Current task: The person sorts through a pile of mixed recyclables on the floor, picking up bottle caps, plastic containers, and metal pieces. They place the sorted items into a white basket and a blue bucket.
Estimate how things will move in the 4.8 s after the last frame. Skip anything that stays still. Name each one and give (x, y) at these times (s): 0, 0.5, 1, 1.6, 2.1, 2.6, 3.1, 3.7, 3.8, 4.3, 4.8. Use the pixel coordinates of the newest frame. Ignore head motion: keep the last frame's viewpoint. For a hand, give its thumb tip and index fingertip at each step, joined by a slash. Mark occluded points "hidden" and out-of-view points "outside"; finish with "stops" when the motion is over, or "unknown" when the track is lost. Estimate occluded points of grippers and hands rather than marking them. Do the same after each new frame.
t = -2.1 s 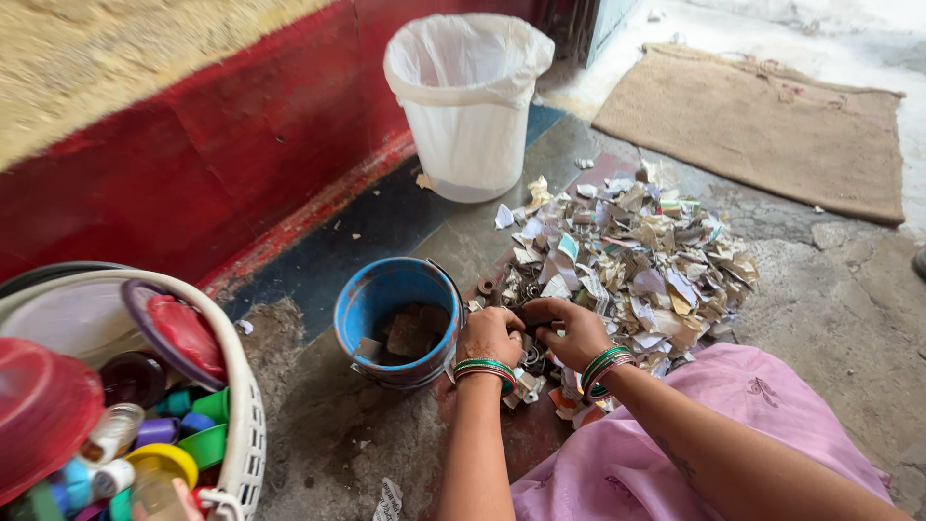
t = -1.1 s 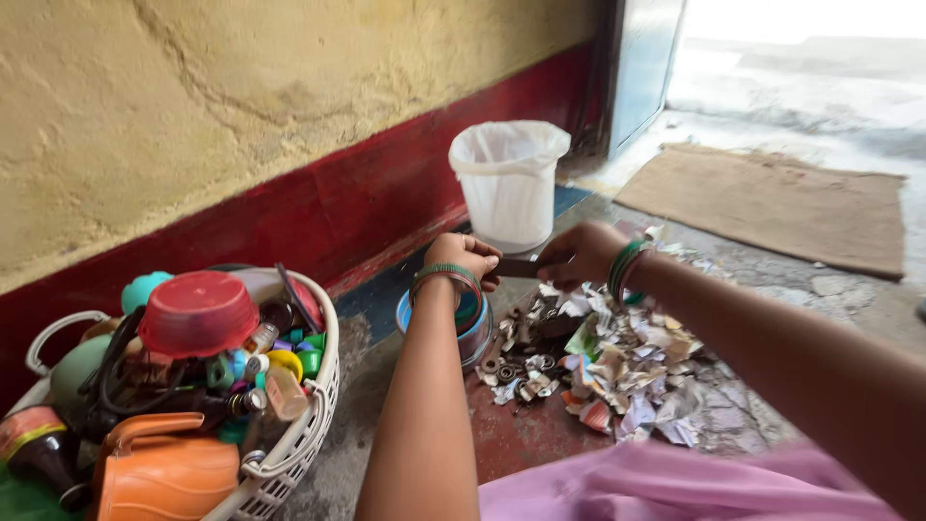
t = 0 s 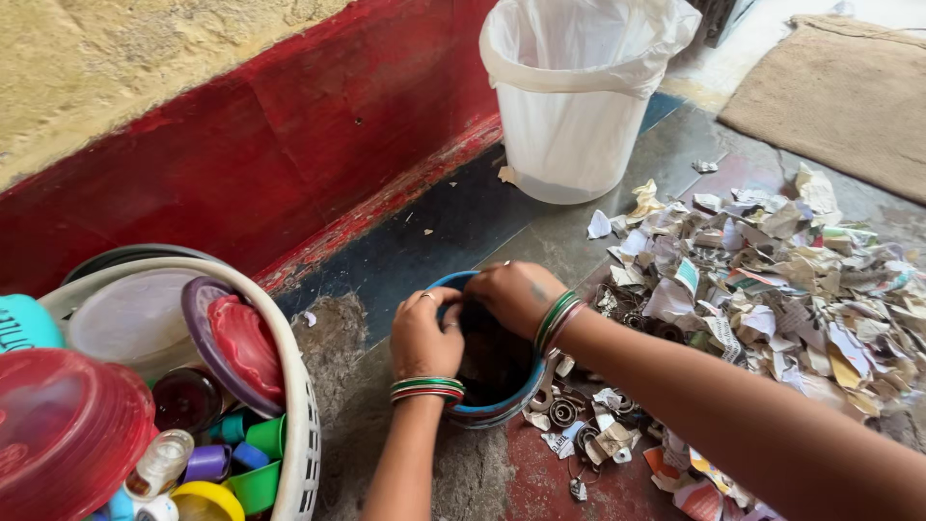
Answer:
flat rusty metal plate: (483, 348) (444, 373) (444, 373) hidden hidden hidden hidden hidden hidden hidden hidden
thin dark metal strip: hidden hidden (643, 339) (517, 301) (460, 325) (455, 357) stops
thick rusty bolt: hidden hidden hidden (600, 351) (600, 351) (600, 351) (600, 351) (593, 360) (592, 361) (587, 366) (602, 388)
left hand: (455, 305)/(456, 297) (616, 317)/(619, 302) (623, 362)/(614, 327) (495, 297)/(493, 287) (453, 328)/(454, 322) (528, 302)/(522, 299) (541, 325)/(530, 323) (590, 370)/(580, 341) (594, 380)/(574, 349) (616, 363)/(592, 348) (602, 360)/(559, 326)
right hand: (477, 299)/(471, 295) (640, 334)/(640, 316) (651, 356)/(641, 328) (520, 306)/(514, 291) (476, 325)/(472, 319) (546, 295)/(537, 288) (592, 313)/(585, 302) (591, 347)/(596, 305) (591, 346)/(593, 305) (600, 353)/(606, 335) (579, 327)/(573, 323)

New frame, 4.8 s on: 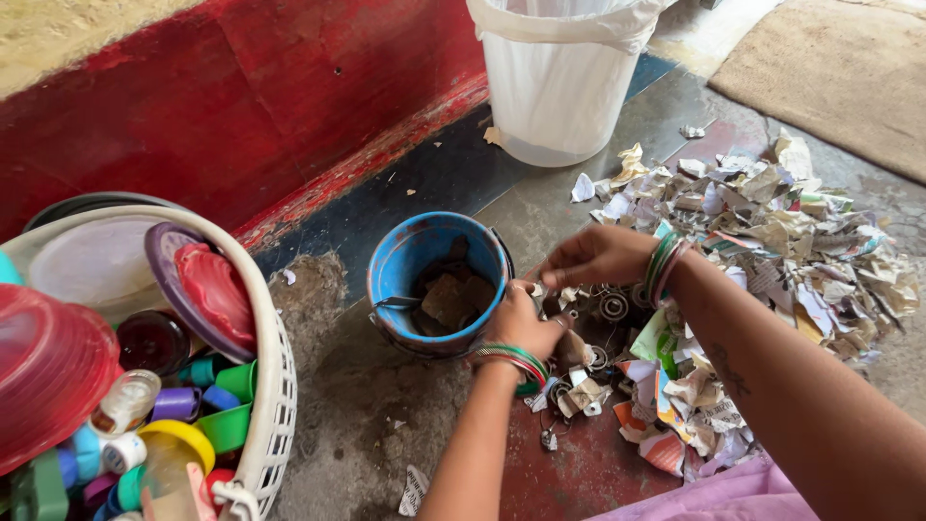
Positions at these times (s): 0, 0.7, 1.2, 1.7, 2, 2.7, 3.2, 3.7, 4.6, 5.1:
thick rusty bolt: (570, 346) (407, 265) (412, 270) (420, 265) stops
rusty ring spanner: (516, 346) (516, 346) (516, 346) (516, 346) (516, 346) hidden hidden hidden (381, 274) (408, 271)
left hand: (573, 319)/(532, 285) (420, 262)/(401, 248) (420, 282)/(410, 263) (383, 308)/(389, 284) (423, 261)/(416, 260) (534, 328)/(534, 331) (533, 342)/(530, 331) (522, 273)/(508, 231) (399, 279)/(386, 263) (489, 299)/(469, 312)
right hand: (551, 284)/(547, 281) (481, 268)/(472, 262) (477, 270)/(468, 264) (475, 270)/(465, 262) (479, 260)/(471, 251) (557, 327)/(538, 306) (563, 320)/(538, 294) (556, 320)/(545, 313) (469, 292)/(457, 277) (571, 238)/(563, 235)

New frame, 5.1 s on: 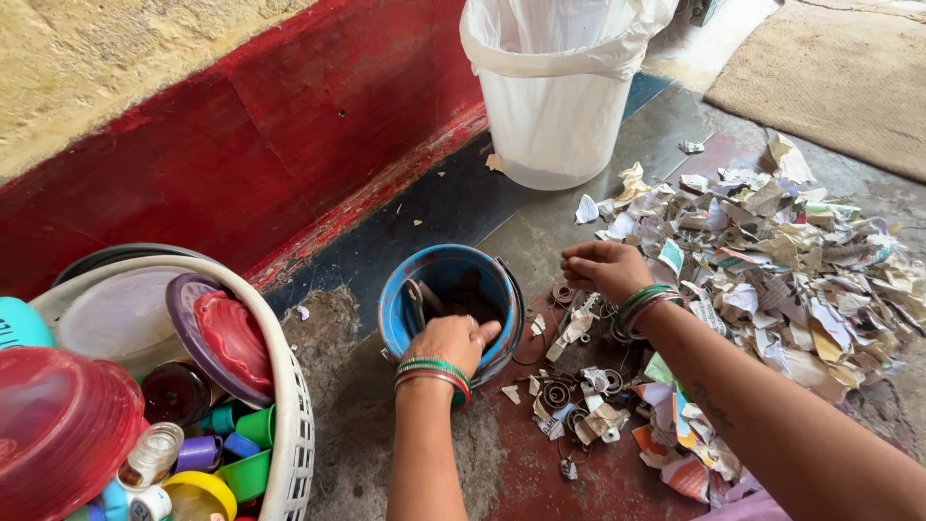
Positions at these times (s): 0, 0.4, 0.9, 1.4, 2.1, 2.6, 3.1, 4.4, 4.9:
coiled metal springs: hidden hidden hidden hidden (619, 323) hidden hidden (578, 341) (579, 336)
left hand: (496, 324)/(477, 338) (399, 315)/(405, 321) (563, 294)/(567, 282) (558, 301)/(549, 298) (577, 332)/(565, 326) (511, 289)/(502, 279) (453, 313)/(448, 310) (560, 376)/(558, 343) (571, 360)/(564, 335)
right hand: (573, 257)/(565, 253) (549, 300)/(543, 292) (557, 298)/(544, 273) (553, 298)/(545, 279) (594, 324)/(567, 306) (622, 308)/(592, 308) (479, 319)/(459, 296) (596, 345)/(579, 332) (586, 362)/(585, 337)

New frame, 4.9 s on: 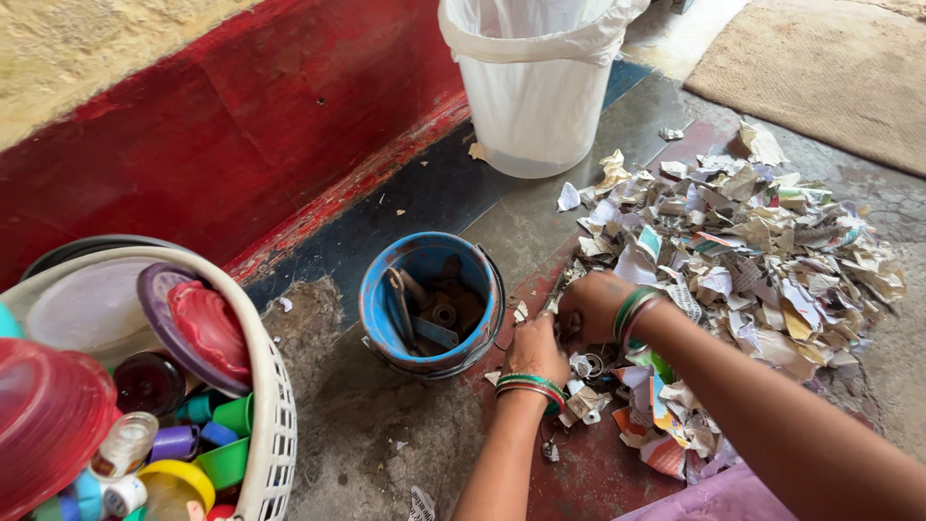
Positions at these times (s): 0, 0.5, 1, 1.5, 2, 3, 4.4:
coiled metal springs: (566, 327) (469, 265) (459, 301) hidden hidden hidden hidden
left hand: (558, 352)/(552, 327) (465, 266)/(460, 254) (445, 291)/(435, 283) (505, 278)/(499, 276) (533, 390)/(520, 364) (502, 309)/(497, 299) (567, 352)/(564, 345)
right hand: (572, 353)/(572, 328) (494, 279)/(477, 257) (485, 311)/(458, 301) (528, 297)/(516, 287) (555, 385)/(539, 367) (517, 308)/(501, 288) (579, 348)/(582, 336)

